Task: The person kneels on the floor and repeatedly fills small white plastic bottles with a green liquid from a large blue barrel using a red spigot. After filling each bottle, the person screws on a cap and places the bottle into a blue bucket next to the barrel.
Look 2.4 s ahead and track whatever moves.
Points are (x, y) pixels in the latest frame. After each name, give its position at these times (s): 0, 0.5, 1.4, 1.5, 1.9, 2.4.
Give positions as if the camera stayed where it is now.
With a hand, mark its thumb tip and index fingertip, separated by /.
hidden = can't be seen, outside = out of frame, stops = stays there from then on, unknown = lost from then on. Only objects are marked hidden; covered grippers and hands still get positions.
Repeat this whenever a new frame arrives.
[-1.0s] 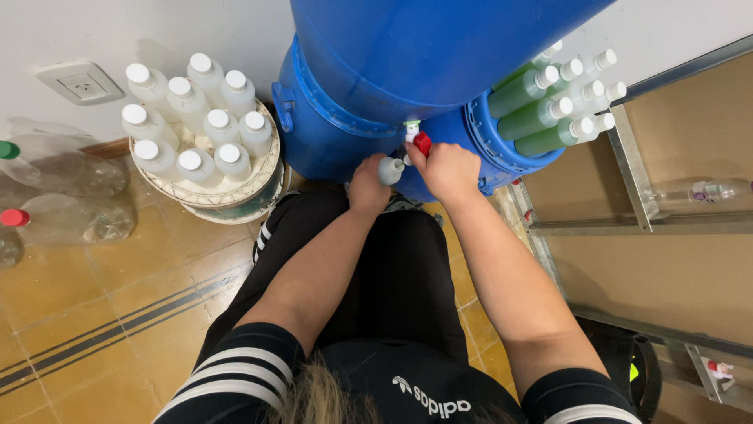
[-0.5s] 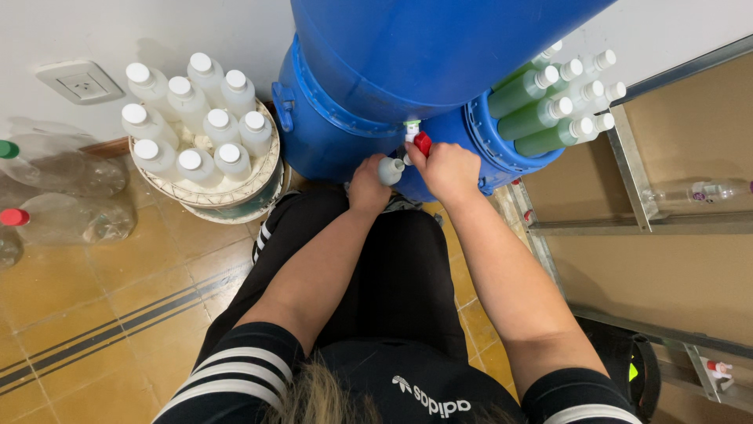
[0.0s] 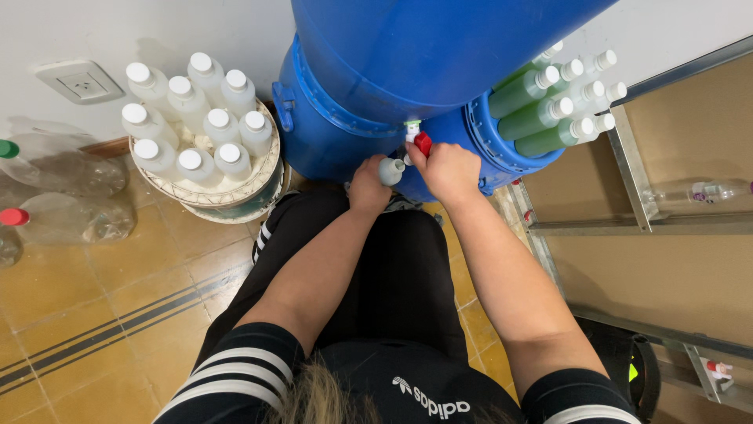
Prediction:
small white plastic bottle: (388, 172) (389, 172) (390, 172) (390, 172) (395, 175) (415, 211)
left hand: (384, 181)/(385, 156) (386, 181)/(386, 155) (387, 183)/(387, 157) (389, 183)/(387, 157) (397, 190)/(394, 158) (424, 234)/(424, 191)
right hand: (409, 146)/(433, 170) (409, 146)/(433, 171) (416, 172)/(439, 148) (418, 171)/(440, 146) (441, 134)/(438, 134) (403, 227)/(423, 186)

